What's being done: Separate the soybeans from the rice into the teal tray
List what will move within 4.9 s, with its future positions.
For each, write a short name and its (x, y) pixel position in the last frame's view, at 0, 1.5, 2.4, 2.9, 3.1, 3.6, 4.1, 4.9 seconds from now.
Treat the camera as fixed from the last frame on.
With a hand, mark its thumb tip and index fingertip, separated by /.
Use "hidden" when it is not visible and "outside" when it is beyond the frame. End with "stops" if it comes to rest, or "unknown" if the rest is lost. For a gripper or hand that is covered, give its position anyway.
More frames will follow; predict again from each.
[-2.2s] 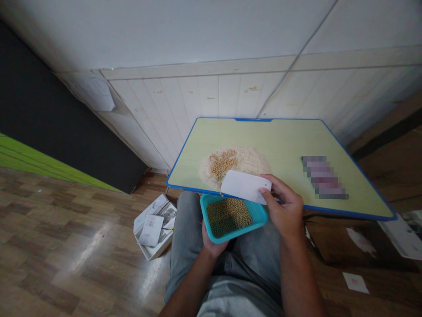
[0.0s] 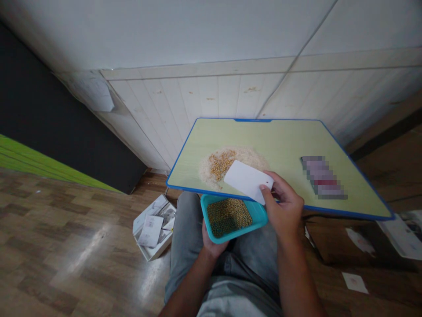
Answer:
white plastic scraper card: (248, 180) (245, 184) (283, 179) (280, 174) (278, 174) (275, 175) (272, 176) (267, 178)
right hand: (261, 184)/(260, 174) (260, 186)/(258, 177) (299, 183)/(302, 184) (280, 180)/(303, 168) (278, 181)/(299, 170) (277, 182)/(289, 171) (274, 182)/(285, 171) (271, 184)/(280, 172)

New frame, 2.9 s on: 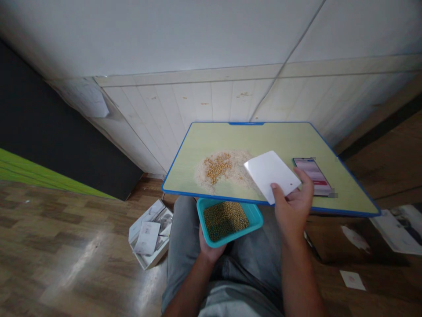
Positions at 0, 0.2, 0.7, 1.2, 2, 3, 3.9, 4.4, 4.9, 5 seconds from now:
white plastic scraper card: (272, 176) (270, 176) (267, 177) (264, 177) (260, 180) (253, 183) (252, 187) stops
right hand: (272, 182)/(293, 170) (269, 182)/(289, 172) (269, 183)/(280, 172) (266, 184)/(276, 173) (264, 186)/(271, 174) (258, 188)/(265, 177) (258, 191)/(265, 179) stops

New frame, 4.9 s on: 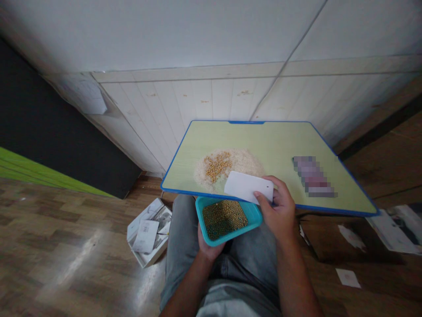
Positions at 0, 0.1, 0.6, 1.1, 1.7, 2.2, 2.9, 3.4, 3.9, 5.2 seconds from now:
white plastic scraper card: (249, 188) (250, 186) (256, 183) (251, 181) (250, 178) (256, 176) (245, 176) (250, 177) (262, 171) (251, 171)
left hand: (211, 210)/(220, 202) (211, 210)/(220, 202) (208, 213)/(216, 202) (207, 214)/(216, 203) (207, 213)/(216, 204) (207, 214)/(215, 205) (208, 211)/(218, 201) (207, 213)/(217, 202) (207, 217)/(212, 210) (208, 215)/(213, 209)
right hand: (254, 191)/(260, 180) (255, 190)/(262, 179) (260, 188)/(273, 179) (253, 188)/(264, 179) (252, 185)/(266, 178) (257, 181)/(272, 178) (246, 182)/(259, 178) (251, 182)/(264, 180) (260, 176)/(276, 172) (255, 177)/(263, 168)

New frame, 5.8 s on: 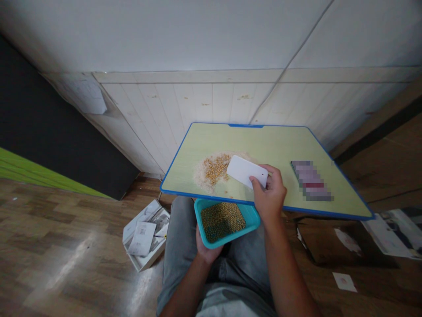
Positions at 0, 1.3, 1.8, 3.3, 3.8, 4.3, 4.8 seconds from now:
white plastic scraper card: (247, 173) (246, 180) (247, 179) (242, 187) (244, 185) (240, 190) (255, 180)
right hand: (251, 177)/(256, 168) (252, 184)/(257, 175) (252, 184)/(257, 175) (249, 189)/(254, 182) (250, 188)/(255, 180) (246, 192)/(250, 184) (259, 184)/(271, 178)

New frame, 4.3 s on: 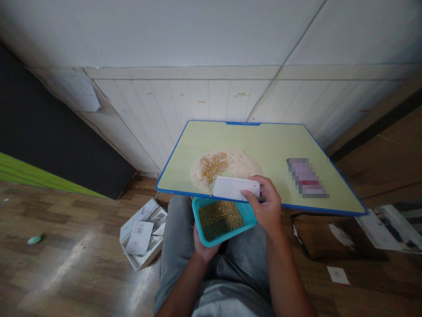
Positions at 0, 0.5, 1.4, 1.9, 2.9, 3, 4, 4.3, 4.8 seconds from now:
white plastic scraper card: (236, 188) (251, 178) (243, 182) (239, 184) (235, 187) (235, 187) (236, 188) (242, 184) (241, 183)
right hand: (242, 190)/(246, 182) (255, 182)/(267, 176) (248, 187)/(255, 179) (245, 188)/(249, 181) (241, 190)/(244, 183) (242, 190)/(244, 183) (243, 190)/(246, 183) (246, 189)/(254, 180) (245, 188)/(255, 180)

